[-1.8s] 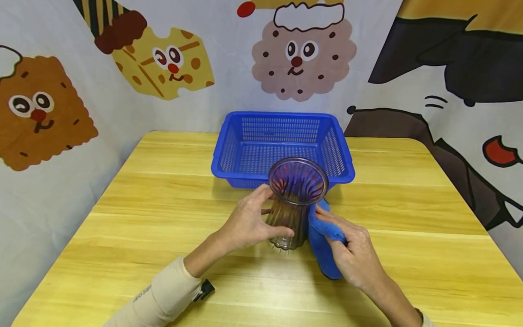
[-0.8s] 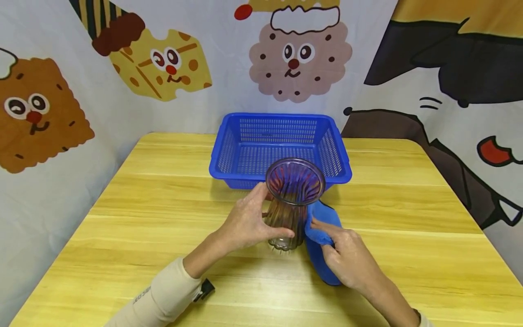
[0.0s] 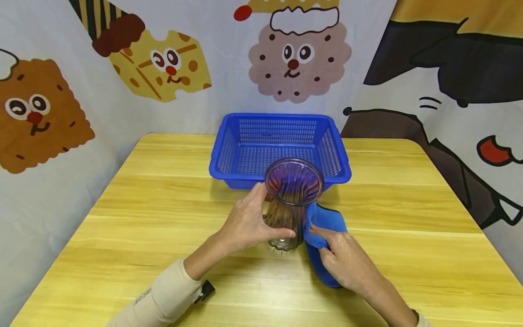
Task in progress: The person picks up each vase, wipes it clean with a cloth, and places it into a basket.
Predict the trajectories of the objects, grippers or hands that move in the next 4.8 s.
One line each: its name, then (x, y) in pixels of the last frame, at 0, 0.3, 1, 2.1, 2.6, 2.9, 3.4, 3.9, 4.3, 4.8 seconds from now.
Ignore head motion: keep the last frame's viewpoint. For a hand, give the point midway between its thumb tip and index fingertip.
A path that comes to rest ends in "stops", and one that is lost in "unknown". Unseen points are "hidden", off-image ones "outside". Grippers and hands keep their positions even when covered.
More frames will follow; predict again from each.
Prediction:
right hand: (315, 239) (315, 241) (332, 214) (320, 218) (318, 221) (320, 223) (320, 226) (319, 230) (319, 233) (319, 239)

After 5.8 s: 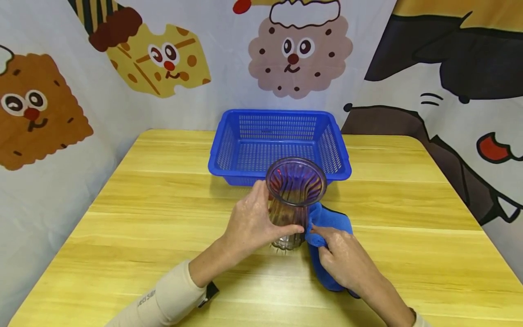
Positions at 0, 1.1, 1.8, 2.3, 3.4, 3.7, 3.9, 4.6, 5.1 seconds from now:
blue cloth with black edging: (328, 244) (330, 233) (320, 231) (321, 230) (321, 232) (321, 233) (321, 232) (322, 234) (324, 237)
left hand: (292, 208) (290, 205) (290, 206) (290, 206) (290, 202) stops
right hand: (318, 237) (337, 206) (321, 215) (319, 216) (319, 217) (319, 218) (319, 219) (316, 226) (313, 229)

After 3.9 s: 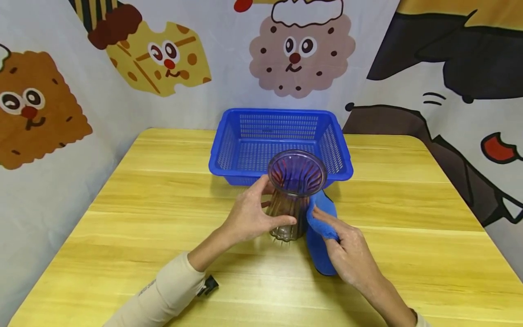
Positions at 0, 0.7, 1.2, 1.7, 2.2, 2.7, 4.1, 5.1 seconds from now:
blue cloth with black edging: (322, 233) (323, 235) (325, 238) (329, 240) (329, 226) (320, 226) (322, 232) (326, 238)
left hand: (291, 201) (288, 199) (289, 201) (285, 191) (284, 192) (287, 198) (291, 202) (289, 204)
right hand: (320, 220) (317, 227) (314, 230) (325, 217) (338, 201) (323, 208) (320, 220) (318, 227)

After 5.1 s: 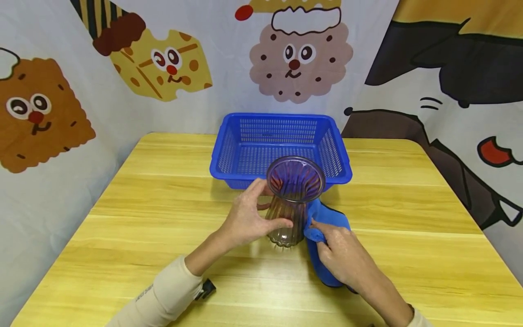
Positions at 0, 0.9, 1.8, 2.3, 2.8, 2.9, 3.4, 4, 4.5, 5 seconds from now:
blue cloth with black edging: (325, 240) (331, 243) (323, 225) (319, 229) (318, 231) (319, 232) (320, 235) (320, 237) stops
right hand: (317, 229) (325, 217) (328, 206) (320, 215) (318, 218) (319, 218) (321, 222) (317, 223) (317, 227) (317, 231)

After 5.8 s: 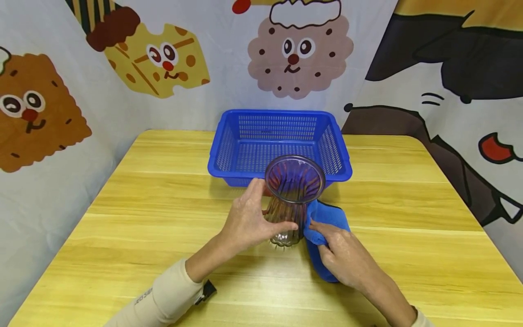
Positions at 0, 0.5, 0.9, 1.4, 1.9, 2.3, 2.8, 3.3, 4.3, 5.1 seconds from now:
blue cloth with black edging: (324, 238) (326, 239) (331, 235) (324, 225) (320, 227) (320, 230) (319, 233) (320, 234) (322, 238) (325, 241)
right hand: (316, 234) (317, 229) (340, 205) (329, 208) (322, 214) (320, 219) (318, 221) (319, 222) (319, 225) (319, 231)

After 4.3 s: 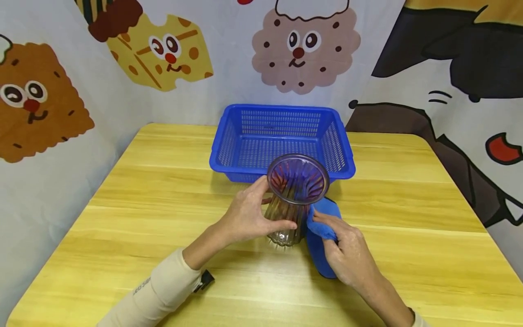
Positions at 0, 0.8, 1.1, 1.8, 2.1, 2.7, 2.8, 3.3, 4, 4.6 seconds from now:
blue cloth with black edging: (323, 236) (326, 239) (328, 240) (331, 240) (352, 234) (363, 230) stops
right hand: (320, 223) (320, 229) (319, 231) (319, 230) (353, 210) unknown

